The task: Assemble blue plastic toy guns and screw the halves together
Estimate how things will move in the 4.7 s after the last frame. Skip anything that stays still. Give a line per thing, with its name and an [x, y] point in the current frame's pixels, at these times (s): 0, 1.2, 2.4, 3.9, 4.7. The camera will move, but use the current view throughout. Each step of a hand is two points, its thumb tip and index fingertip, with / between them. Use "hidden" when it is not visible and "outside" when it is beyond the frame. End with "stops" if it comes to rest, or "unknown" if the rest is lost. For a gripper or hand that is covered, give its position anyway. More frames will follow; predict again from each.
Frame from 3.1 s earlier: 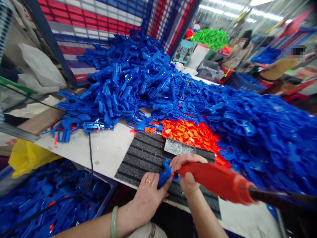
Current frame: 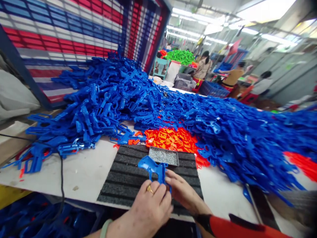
blue toy gun half: [156, 170] [163, 181] [159, 180] stops
orange plastic trigger: hidden [182, 166] [157, 189] [158, 183] [157, 182]
left hand: [169, 202]/[170, 192] [171, 171]/[172, 162] [159, 194]/[162, 184] [158, 190]/[159, 185] [156, 202]/[159, 183]
right hand: [167, 177]/[160, 170] [184, 168]/[182, 163] [163, 184]/[161, 183] [163, 184]/[161, 184] [201, 156]/[200, 150]

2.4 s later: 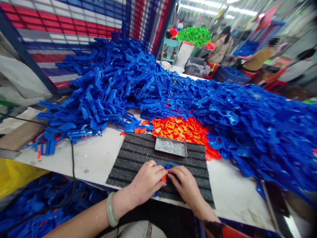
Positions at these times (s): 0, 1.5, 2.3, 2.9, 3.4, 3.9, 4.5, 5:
blue toy gun half: [165, 169] [164, 167] [164, 170] [163, 175] [163, 175] hidden hidden hidden
blue toy gun half: hidden hidden [213, 144] [192, 145] [169, 164] [161, 170] stops
orange plastic trigger: [164, 178] [164, 172] [164, 171] hidden hidden [163, 174] stops
left hand: [165, 183]/[169, 173] [164, 179]/[166, 174] [162, 189]/[165, 172] [187, 153]/[192, 141] [164, 174]/[168, 176] [157, 193]/[153, 174] [157, 191]/[158, 178] [156, 191]/[159, 179]
right hand: [170, 174]/[168, 173] [169, 173]/[168, 173] [213, 149]/[212, 142] [206, 153]/[194, 150] [184, 171]/[182, 159] [177, 174]/[171, 164] stops

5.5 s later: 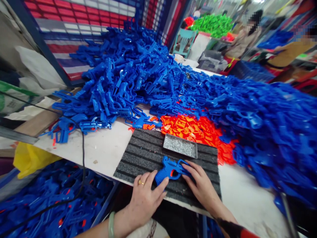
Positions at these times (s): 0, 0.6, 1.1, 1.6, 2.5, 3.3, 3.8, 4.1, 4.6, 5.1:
left hand: [165, 191]/[168, 179] [163, 190]/[167, 179] [161, 190]/[166, 179] [161, 189]/[165, 178] [162, 187]/[166, 177] [175, 141]/[172, 142] [177, 139]/[175, 141] [179, 139]/[179, 141] [159, 161]/[160, 159] [160, 170]/[158, 168]
right hand: [185, 175]/[182, 165] [185, 176]/[181, 165] [184, 176]/[181, 165] [184, 176]/[182, 165] [186, 167]/[185, 161] [183, 146]/[180, 144] [185, 154]/[181, 151] [175, 171]/[171, 170] [172, 174]/[167, 173] [183, 148]/[180, 145]

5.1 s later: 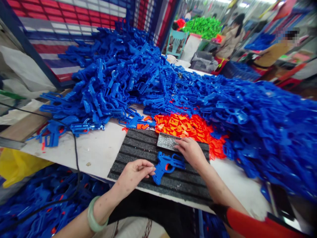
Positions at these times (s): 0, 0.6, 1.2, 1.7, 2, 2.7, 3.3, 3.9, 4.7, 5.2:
left hand: [154, 167]/[153, 167] [154, 177]/[158, 179] [164, 142]/[162, 145] [168, 138]/[166, 141] [167, 138]/[167, 139] [166, 151]/[168, 149] [156, 159]/[158, 157] [158, 156]/[159, 158] [161, 143]/[161, 145] [166, 139]/[165, 141]
right hand: [176, 146]/[174, 143] [178, 145]/[176, 146] [177, 143]/[174, 142] [178, 143]/[176, 144] [180, 144]/[176, 143] [177, 159]/[174, 158] [176, 160]/[172, 158] [177, 145]/[178, 147] [177, 145]/[177, 147] [189, 151]/[186, 149]

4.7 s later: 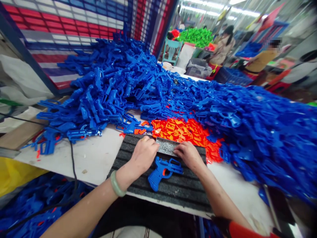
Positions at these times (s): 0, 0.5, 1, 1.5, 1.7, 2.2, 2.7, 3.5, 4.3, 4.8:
red electric screwdriver: [248, 231] [248, 231] [248, 231] [248, 231] [248, 231] outside [239, 172] [250, 197] [231, 186] [213, 182]
blue toy gun half: [161, 170] [161, 170] [161, 170] [163, 169] [164, 169] [166, 169] [168, 166] [167, 167] [163, 169] [163, 169]
left hand: [158, 148]/[158, 149] [163, 144]/[162, 146] [165, 146]/[161, 147] [171, 150]/[165, 153] [167, 158]/[165, 162] [168, 177]/[165, 177] [171, 176]/[170, 177] [172, 180]/[171, 180] [159, 186]/[162, 175] [157, 189]/[162, 178]
right hand: [174, 150]/[174, 151] [185, 155]/[183, 154] [185, 165]/[185, 165] [182, 167]/[180, 167] [181, 166]/[179, 166] [262, 231]/[256, 213] [216, 168]/[218, 159] [225, 194]/[222, 173] [211, 181]/[211, 167] [195, 184]/[195, 172]

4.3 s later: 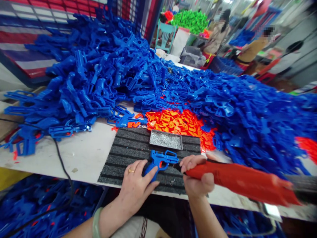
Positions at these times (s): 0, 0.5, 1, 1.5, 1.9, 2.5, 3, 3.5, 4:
red electric screwdriver: [238, 180] [223, 182] [223, 159] [214, 163] [205, 159] [218, 190] [208, 199] [202, 205] [194, 192]
left hand: [156, 178]/[158, 167] [154, 181]/[158, 170] [154, 181]/[158, 170] [154, 181]/[159, 171] [155, 181]/[159, 170] [154, 181]/[160, 171] [157, 184]/[160, 173] [155, 181]/[160, 171] [155, 181]/[157, 172]
right hand: [208, 172]/[208, 157] [193, 175]/[192, 163] [197, 155]/[198, 146] [190, 160]/[190, 150] [178, 155]/[180, 143] [187, 180]/[187, 160] [179, 192]/[179, 172] [173, 201]/[174, 178] [167, 191]/[165, 178]

